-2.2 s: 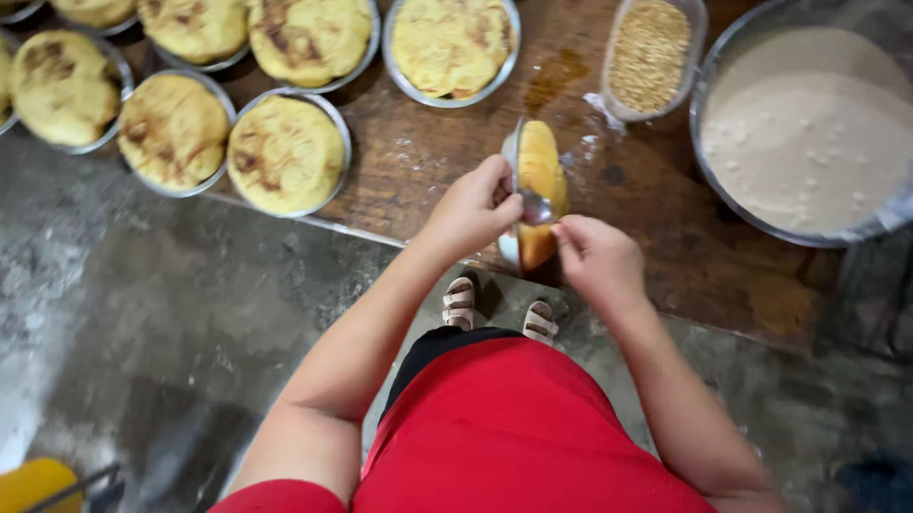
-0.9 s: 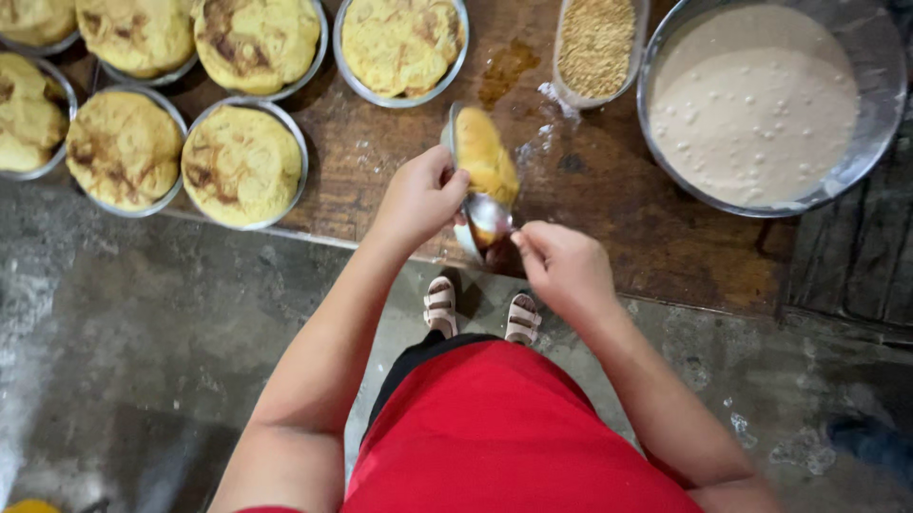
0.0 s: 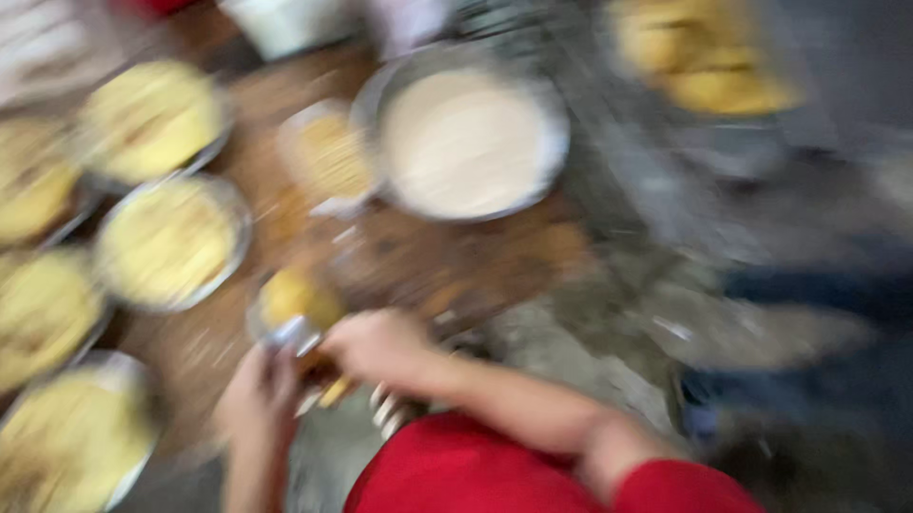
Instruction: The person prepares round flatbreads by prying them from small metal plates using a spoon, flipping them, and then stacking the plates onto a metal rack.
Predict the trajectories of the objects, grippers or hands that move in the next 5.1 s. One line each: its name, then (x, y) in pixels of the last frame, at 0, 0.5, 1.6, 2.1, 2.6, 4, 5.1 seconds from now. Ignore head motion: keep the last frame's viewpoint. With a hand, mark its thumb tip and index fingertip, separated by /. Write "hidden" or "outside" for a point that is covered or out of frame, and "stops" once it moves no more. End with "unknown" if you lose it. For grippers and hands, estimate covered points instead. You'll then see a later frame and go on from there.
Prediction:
metal spoon: (300, 336) (319, 362) (318, 366) (333, 368) (334, 378) (344, 334) (346, 365)
round golden flatbread: (302, 306) (308, 335) (307, 337) (310, 338) (308, 332) (322, 312) (323, 324)
small round metal plate: (265, 328) (289, 360) (285, 359) (290, 359) (289, 353) (294, 327) (302, 345)
left hand: (289, 358)/(283, 350) (288, 347)/(286, 360) (291, 353)/(289, 365) (295, 349)/(291, 364) (296, 340)/(280, 354) (333, 346)/(306, 346) (298, 332)/(291, 339)
right hand: (344, 362)/(331, 356) (346, 365)/(363, 362) (346, 364)/(366, 355) (357, 364)/(374, 358) (354, 372)/(369, 368) (358, 377)/(344, 298) (376, 353)/(381, 348)

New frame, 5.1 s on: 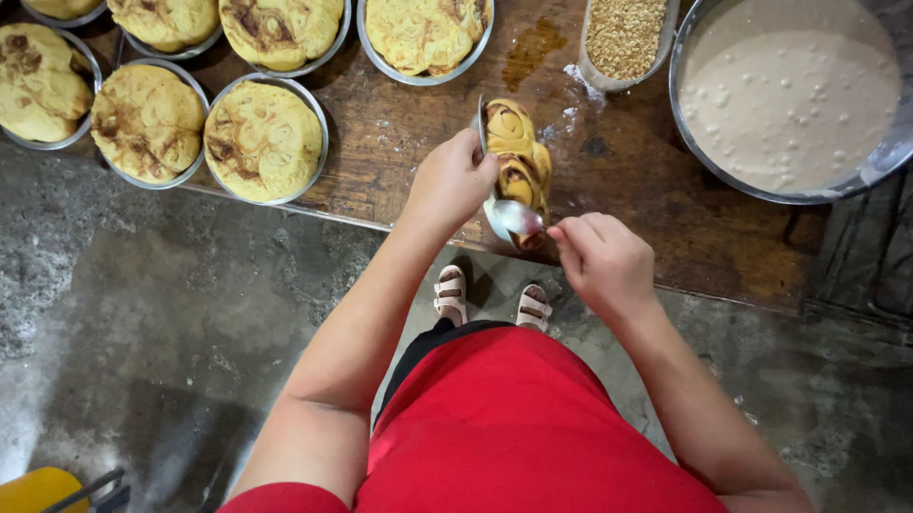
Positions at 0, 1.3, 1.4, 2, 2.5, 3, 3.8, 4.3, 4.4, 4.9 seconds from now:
metal spoon: (521, 221) (513, 204) (527, 190) (513, 219) (517, 226) (528, 197) (527, 230) (520, 206) (516, 220) (512, 223)
round golden flatbread: (518, 167) (529, 170) (534, 161) (526, 184) (530, 181) (536, 171) (530, 178) (528, 170) stops
small round metal plate: (486, 171) (500, 162) (510, 151) (496, 189) (498, 192) (502, 172) (500, 189) (494, 173) (492, 171) (492, 178)
left hand: (493, 158)/(479, 159) (507, 164)/(488, 164) (510, 181)/(492, 177) (505, 166)/(492, 171) (508, 159)/(486, 165) (514, 187)/(499, 191) (501, 164)/(501, 167) (505, 187)/(485, 180) (500, 180)/(482, 173) (496, 167)/(479, 162)
right hand: (556, 231)/(565, 230) (534, 215)/(552, 224) (540, 203)/(558, 211) (534, 226)/(552, 231) (534, 231)/(549, 235) (551, 210)/(562, 214) (541, 239)/(558, 246) (542, 222)/(554, 226) (536, 231)/(548, 235) (534, 234)/(543, 236)

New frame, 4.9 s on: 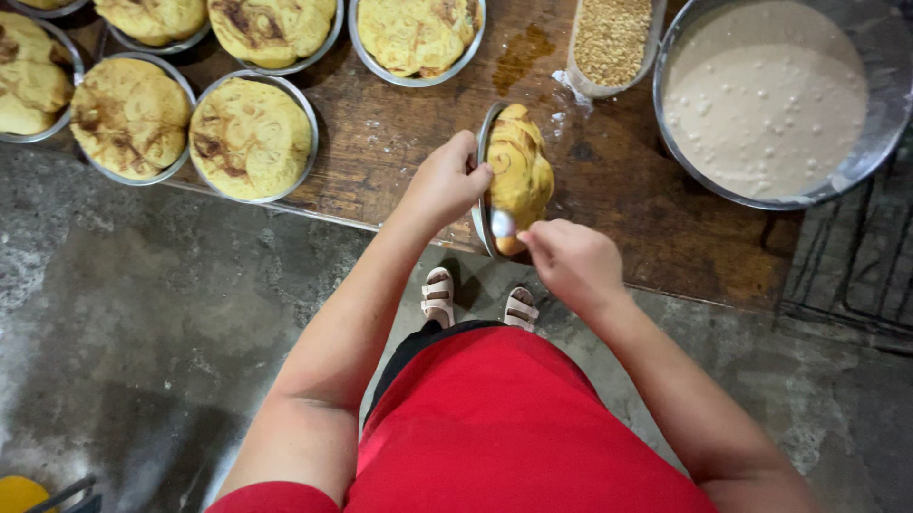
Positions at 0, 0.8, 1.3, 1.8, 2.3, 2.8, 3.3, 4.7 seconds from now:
metal spoon: (505, 225) (512, 221) (517, 226) (531, 237) (542, 204) (630, 144) (633, 113) (552, 117)
round golden flatbread: (519, 174) (516, 174) (517, 164) (510, 166) (527, 146) (577, 127) (557, 128) (435, 143)
small round metal plate: (485, 181) (484, 184) (482, 167) (479, 178) (479, 178) (481, 187) (474, 192) (424, 232)
left hand: (489, 170)/(472, 165) (491, 187)/(483, 188) (499, 203)/(486, 186) (482, 170)/(467, 168) (471, 195)/(464, 182) (449, 213)/(441, 213) (431, 221)/(432, 215) (368, 187)/(374, 157)
right hand: (526, 236)/(535, 238) (528, 235)/(536, 235) (532, 231)/(542, 236) (532, 239)/(545, 247) (557, 222)/(567, 227) (594, 161)/(646, 134) (559, 158)/(608, 134) (493, 146)/(516, 120)

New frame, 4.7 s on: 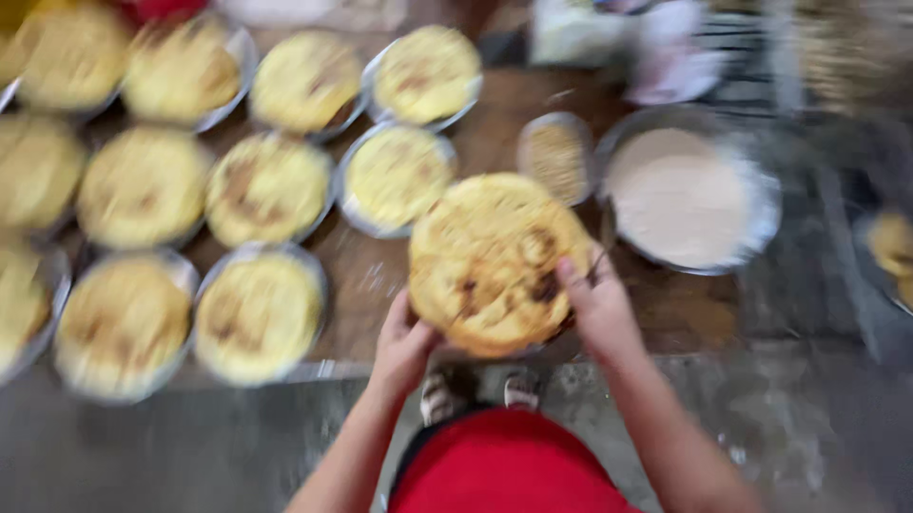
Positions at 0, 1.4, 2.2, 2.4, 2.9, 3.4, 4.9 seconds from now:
metal spoon: (606, 232) hidden outside (830, 401) (618, 332) (600, 323) (600, 358)
round golden flatbread: (499, 264) outside hidden hidden hidden hidden hidden
small round metal plate: (492, 342) outside hidden hidden hidden hidden hidden
knobbly golden flatbread: hidden outside (873, 408) (715, 356) (581, 314) (601, 307) (599, 312)
small round metal plate: hidden outside (841, 414) (687, 363) (558, 315) (580, 319) (575, 323)
left hand: (435, 310)/(433, 283) outside (782, 451)/(777, 435) (660, 384)/(663, 370) (567, 322)/(563, 321) (591, 331)/(573, 333) (583, 323)/(571, 323)
right hand: (567, 260)/(568, 237) outside outside (780, 415)/(763, 402) (643, 324)/(626, 331) (631, 347)/(621, 343) (625, 369)/(623, 369)

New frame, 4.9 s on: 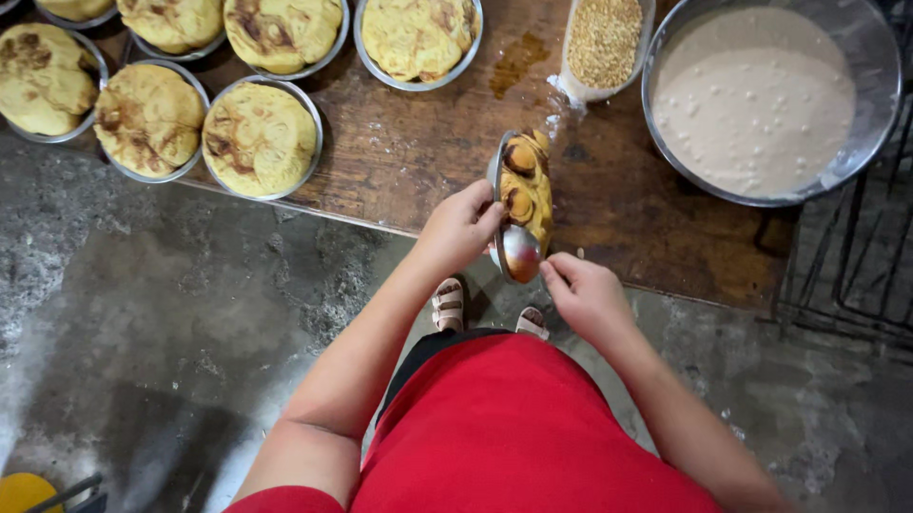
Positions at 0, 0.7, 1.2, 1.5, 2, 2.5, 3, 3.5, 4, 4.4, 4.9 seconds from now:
metal spoon: (522, 251) (531, 242) (526, 246) (538, 220) (533, 237) (526, 247) (511, 256) (512, 247) (515, 237) (520, 235) (522, 219)
knobbly golden flatbread: (526, 200) (528, 197) (528, 207) (545, 189) (528, 215) (524, 208) (516, 204) (518, 197) (514, 208) (519, 207) (529, 182)
small round metal plate: (498, 207) (499, 197) (502, 210) (520, 183) (503, 214) (499, 203) (489, 206) (493, 200) (489, 212) (495, 209) (506, 178)
left hand: (504, 208)/(496, 207) (513, 220)/(495, 222) (515, 203)/(502, 203) (526, 228)/(508, 226) (518, 218)/(504, 223) (519, 227)/(498, 225) (502, 208)/(490, 208) (506, 209)/(486, 209) (503, 207)/(492, 211) (510, 206)/(497, 211) (513, 211)/(498, 209)
right hand: (543, 266)/(547, 268) (547, 266)/(550, 268) (545, 270)/(546, 269) (552, 249)/(553, 254) (550, 261)/(551, 266) (535, 262)/(539, 268) (528, 272)/(534, 277) (524, 262)/(530, 266) (531, 256)/(535, 258) (534, 256)/(538, 256) (535, 241)/(537, 245)

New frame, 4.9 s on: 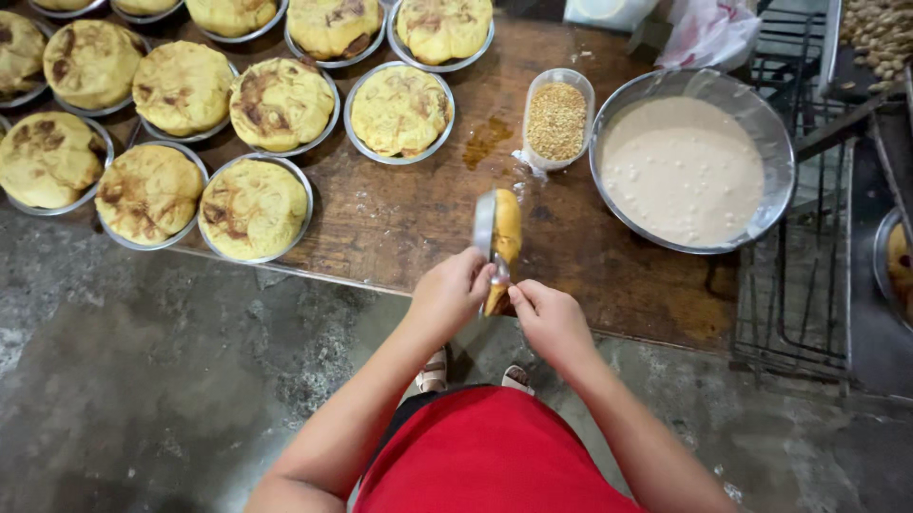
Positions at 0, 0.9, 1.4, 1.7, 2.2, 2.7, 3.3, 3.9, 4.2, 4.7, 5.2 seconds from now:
metal spoon: (501, 275) (486, 288) (492, 292) (490, 287) (488, 293) (495, 277) (493, 289) (496, 269) (487, 280) stops
knobbly golden flatbread: (505, 242) (483, 238) (489, 262) (485, 250) (481, 246) (492, 250) (487, 239) (491, 241) (489, 243) (483, 257) (489, 251)
small round metal plate: (485, 239) (458, 233) (470, 272) (464, 252) (459, 249) (469, 247) (464, 241) (468, 242) (464, 241) (459, 262) (468, 269)
left hand: (492, 267)/(479, 266) (467, 256)/(454, 260) (474, 251)/(465, 254) (480, 262)/(463, 266) (472, 251)/(462, 255) (485, 286)/(476, 283) (477, 252)/(467, 253) (482, 279)/(473, 279) (477, 267)/(464, 272) (462, 246)/(456, 261) (478, 254)/(468, 246)
right hand: (513, 294)/(515, 299) (497, 304)/(503, 309) (501, 308)/(504, 313) (505, 306)/(512, 314) (498, 306)/(509, 312) (506, 292)/(510, 301) (506, 298)/(513, 308) (510, 284)/(524, 296) (504, 288)/(515, 299) (510, 310)/(524, 320) (507, 299)/(516, 301)

